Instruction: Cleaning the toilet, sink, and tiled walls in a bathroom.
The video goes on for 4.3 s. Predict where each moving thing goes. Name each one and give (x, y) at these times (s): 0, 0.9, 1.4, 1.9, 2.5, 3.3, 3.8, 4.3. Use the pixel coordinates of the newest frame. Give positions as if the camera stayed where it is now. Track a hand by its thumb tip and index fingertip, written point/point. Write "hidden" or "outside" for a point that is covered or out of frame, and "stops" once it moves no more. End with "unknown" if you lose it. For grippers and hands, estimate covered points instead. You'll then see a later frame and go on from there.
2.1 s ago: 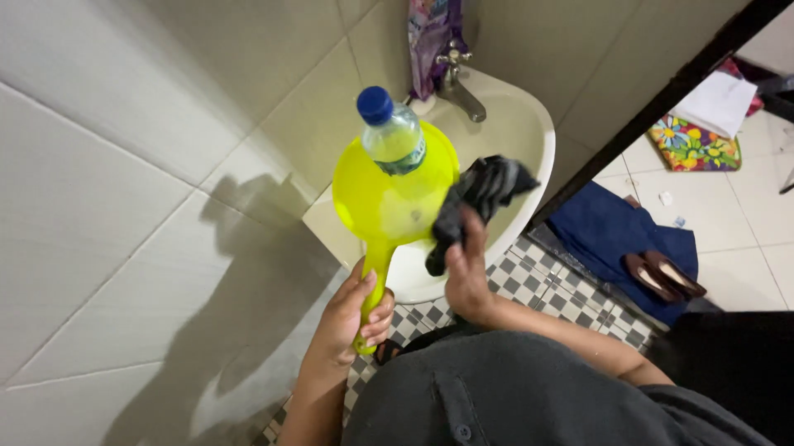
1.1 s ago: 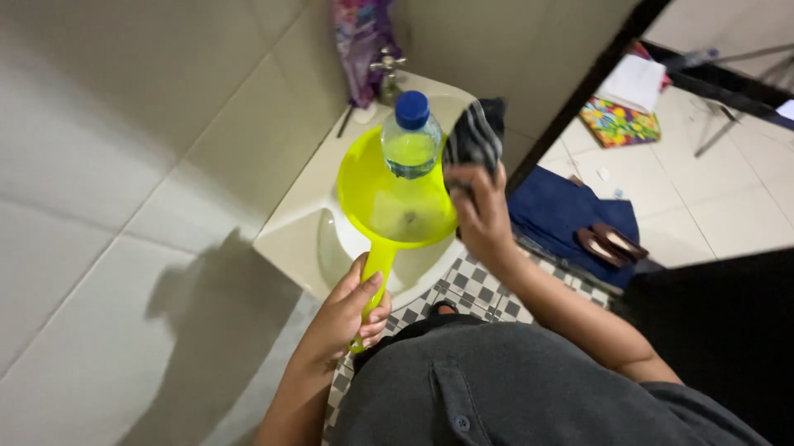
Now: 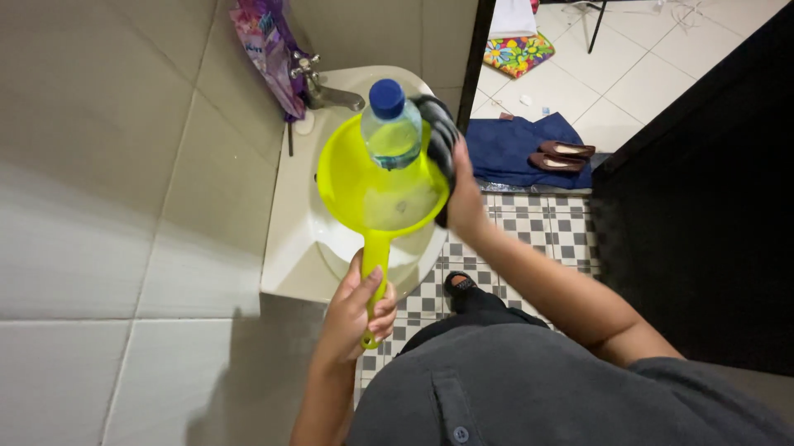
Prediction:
yellow water dipper holding a bottle and mesh sponge: (383, 183) (387, 163) (379, 171) (405, 207) (424, 219) (393, 223) (260, 357) (271, 310)
black striped cloth: (440, 139) (444, 209) (406, 250) (364, 125) (405, 138) (337, 142) (338, 260) (367, 239)
left hand: (378, 267)/(387, 240) (374, 263)/(387, 228) (353, 275)/(373, 245) (365, 311)/(381, 273) (384, 317)/(392, 285) (377, 324)/(381, 301) outside/(294, 442) (305, 434)/(303, 394)
right hand: (455, 156)/(438, 138) (451, 145)/(424, 139) (407, 188)/(381, 194) (391, 96)/(376, 129) (424, 145)/(396, 129) (372, 141)/(352, 122) (332, 321)/(310, 305) (350, 304)/(320, 283)

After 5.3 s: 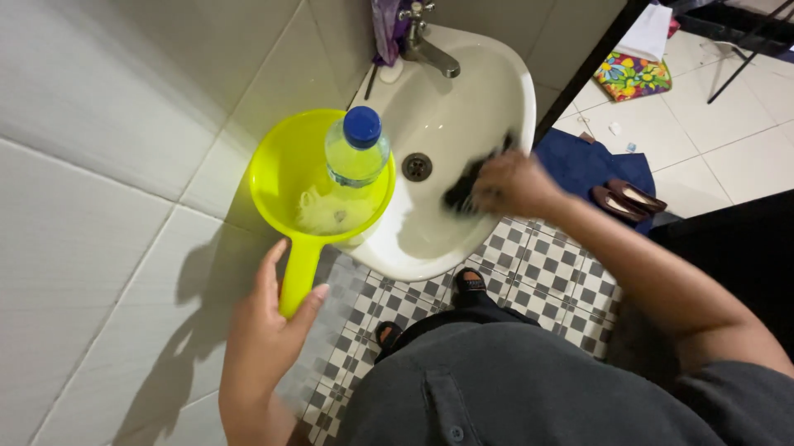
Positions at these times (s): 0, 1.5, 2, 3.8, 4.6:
yellow water dipper holding a bottle and mesh sponge: (321, 182) (440, 140) stops
black striped cloth: (474, 183) (436, 20) (522, 78) hidden outside
left hand: (319, 288)/(284, 243) (422, 207)/(385, 177) (440, 169)/(409, 137) (527, 2)/outside (504, 24)/outside
right hand: (476, 205)/(478, 194) (447, 26)/(448, 5) (523, 106)/(531, 76) unknown

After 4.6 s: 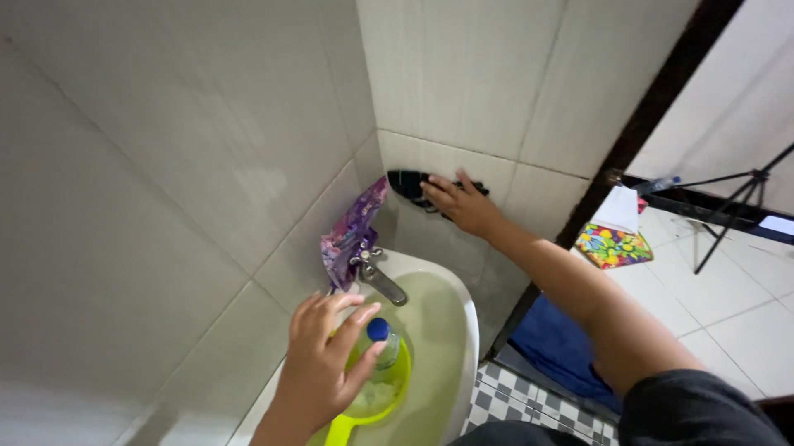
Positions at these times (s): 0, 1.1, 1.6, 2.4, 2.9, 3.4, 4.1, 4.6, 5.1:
black striped cloth: (424, 191) hidden (397, 264) (450, 295) (424, 284) (459, 319) (471, 333) outside outside
left hand: (379, 347)/(373, 304) (372, 419)/(360, 378) outside/(333, 426) outside outside outside outside outside outside

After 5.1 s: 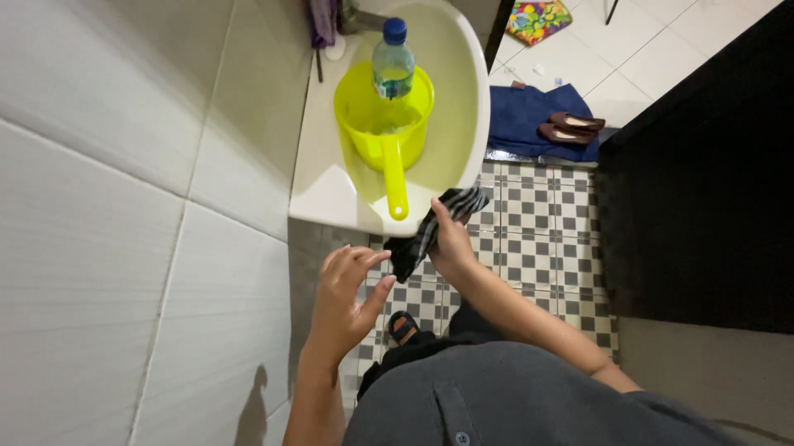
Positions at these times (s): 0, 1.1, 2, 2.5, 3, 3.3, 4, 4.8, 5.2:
black striped cloth: (432, 229) (453, 167) (420, 20) (416, 16) hidden hidden hidden hidden hidden
left hand: (390, 278)/(385, 255) (369, 294)/(360, 268) (390, 161)/(373, 141) (404, 199)/(380, 191) (476, 330)/(450, 335) outside outside outside outside
right hand: (444, 194)/(439, 192) (424, 200)/(432, 185) (432, 32)/outside (423, 4)/outside (404, 132)/(391, 128) (461, 341)/(438, 347) outside outside outside

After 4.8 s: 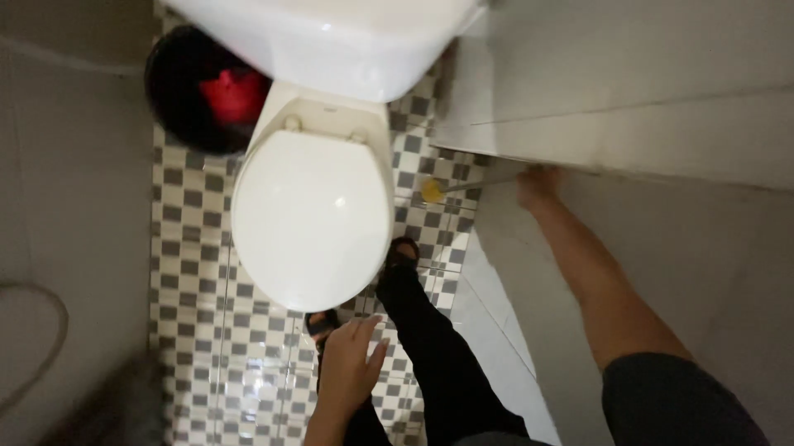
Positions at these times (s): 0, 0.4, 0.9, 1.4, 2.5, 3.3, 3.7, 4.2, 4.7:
long-handled yellow toilet brush: (484, 183) (477, 207) (429, 256) (309, 355) (230, 287) (249, 224) (252, 262) (237, 265) (263, 252)
left hand: (385, 342)/(377, 318) (376, 375)/(368, 356) outside outside outside outside (181, 444)/(171, 436) (173, 432)/(167, 422) (202, 421)/(197, 412)
right hand: (525, 194)/(522, 180) (520, 223)/(518, 216) (437, 292)/(440, 302) (319, 420)/(334, 412) (243, 339)/(255, 328) (256, 286)/(265, 287) (258, 291)/(271, 291) (240, 299)/(250, 297) (261, 305)/(265, 299)

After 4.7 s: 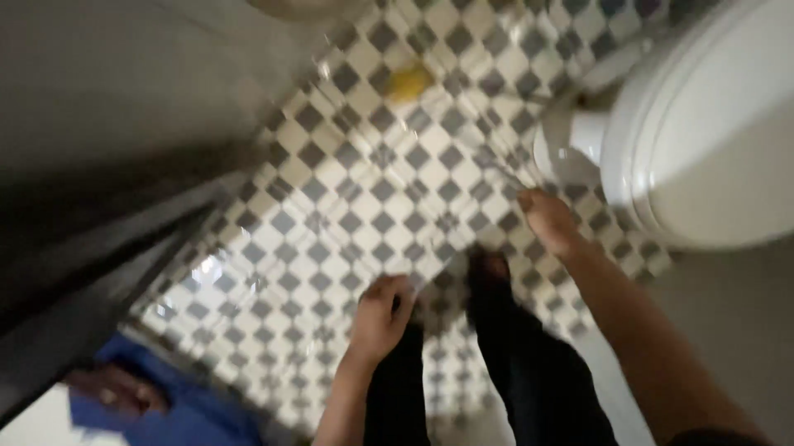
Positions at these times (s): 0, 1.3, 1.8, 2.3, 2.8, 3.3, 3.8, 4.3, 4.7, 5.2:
long-handled yellow toilet brush: (469, 142) (399, 177) (428, 185) (422, 208) (408, 157) (429, 152) (430, 193) (438, 209) (440, 239) (443, 236)
left hand: (406, 297)/(405, 280) (396, 261)/(397, 247) (399, 268)/(400, 254) (381, 283)/(381, 267) (380, 300)/(381, 283) (377, 294)/(378, 280) (378, 291)/(380, 278) (390, 286)/(393, 272) stops
right hand: (497, 197)/(497, 193) (474, 197)/(471, 196) (495, 218)/(501, 220) (495, 225)/(498, 222) (469, 186)/(476, 188) (489, 187)/(492, 195) (500, 219)/(499, 215) (512, 238)/(509, 230) (510, 261)/(516, 262) (512, 262)/(516, 249)

